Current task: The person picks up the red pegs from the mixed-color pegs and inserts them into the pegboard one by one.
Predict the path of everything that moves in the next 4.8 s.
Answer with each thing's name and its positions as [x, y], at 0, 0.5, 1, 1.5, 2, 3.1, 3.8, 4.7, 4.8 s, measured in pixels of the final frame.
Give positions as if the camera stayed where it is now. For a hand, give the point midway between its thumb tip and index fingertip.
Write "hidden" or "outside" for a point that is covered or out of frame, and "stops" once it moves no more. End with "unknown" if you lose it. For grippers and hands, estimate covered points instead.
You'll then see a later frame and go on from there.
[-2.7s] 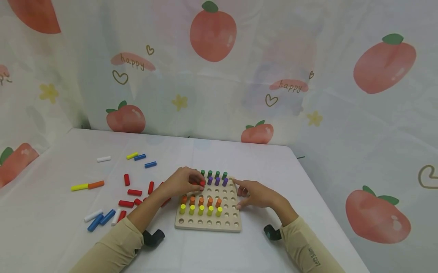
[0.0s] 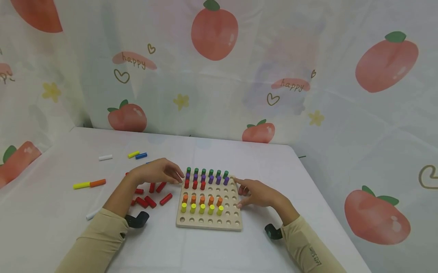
red peg: [161, 187] [157, 185] [158, 186] [160, 185] [160, 184] [161, 178] [161, 178] [164, 172] [166, 171]
left hand: [189, 180] [177, 179] [168, 179] [169, 179] [169, 180] [173, 173] [173, 180] [175, 174] [176, 173]

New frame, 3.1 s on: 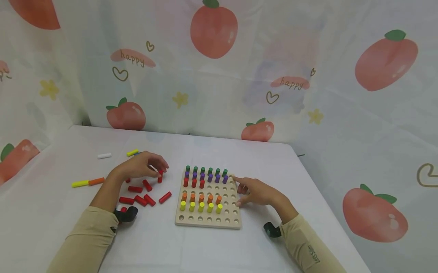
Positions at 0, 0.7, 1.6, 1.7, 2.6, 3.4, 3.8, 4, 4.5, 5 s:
red peg: [160, 177] [161, 177] [163, 171] [165, 169] [178, 164] [188, 165] [194, 165] [197, 167] [201, 169] [202, 171]
left hand: [173, 171] [172, 179] [174, 173] [175, 171] [188, 167] [199, 167] [205, 167] [208, 168] [211, 170] [212, 172]

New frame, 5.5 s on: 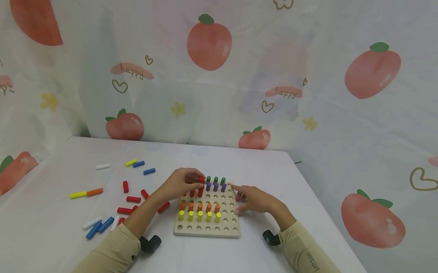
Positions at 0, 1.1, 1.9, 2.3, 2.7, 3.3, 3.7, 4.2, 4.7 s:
red peg: [203, 180] [207, 183] [208, 189] [208, 190] stops
left hand: [212, 182] [217, 185] [218, 190] [218, 192] [219, 192] [218, 191] [207, 188] [192, 186] [167, 185]

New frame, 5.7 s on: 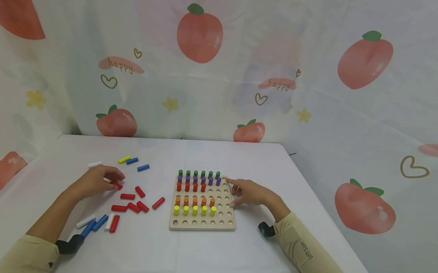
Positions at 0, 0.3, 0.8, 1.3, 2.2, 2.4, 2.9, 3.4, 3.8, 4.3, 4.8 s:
red peg: [117, 185] [116, 185] [119, 183] [122, 181] [124, 181] [125, 180] [140, 173] [158, 172] [169, 172] [179, 171] [189, 173]
left hand: [131, 184] [127, 185] [131, 181] [136, 178] [134, 181] [136, 180] [150, 175] [169, 172] [179, 173] [189, 172] [200, 173]

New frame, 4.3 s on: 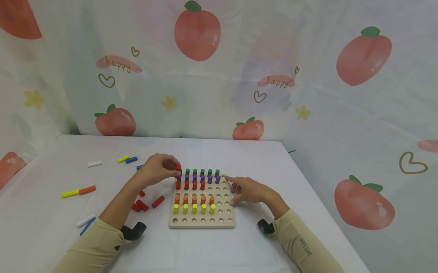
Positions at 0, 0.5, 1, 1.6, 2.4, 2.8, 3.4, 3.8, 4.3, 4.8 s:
red peg: [178, 170] [189, 171] [200, 174] [208, 177] [212, 183] [212, 183] stops
left hand: [188, 170] [199, 172] [210, 173] [219, 177] [221, 184] [221, 185] [221, 185] [221, 185] [219, 185] [207, 183]

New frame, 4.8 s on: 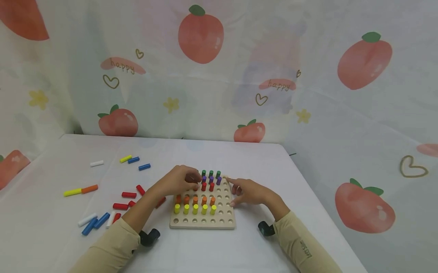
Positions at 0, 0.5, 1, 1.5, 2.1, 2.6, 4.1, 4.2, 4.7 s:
red peg: [140, 190] [140, 190] [140, 190] [140, 190] [140, 191] [141, 190] [155, 181] [157, 179] [171, 174]
left hand: [208, 184] [193, 180] [168, 179] [156, 183] [150, 186] [150, 184] [166, 181] [168, 180] [181, 175]

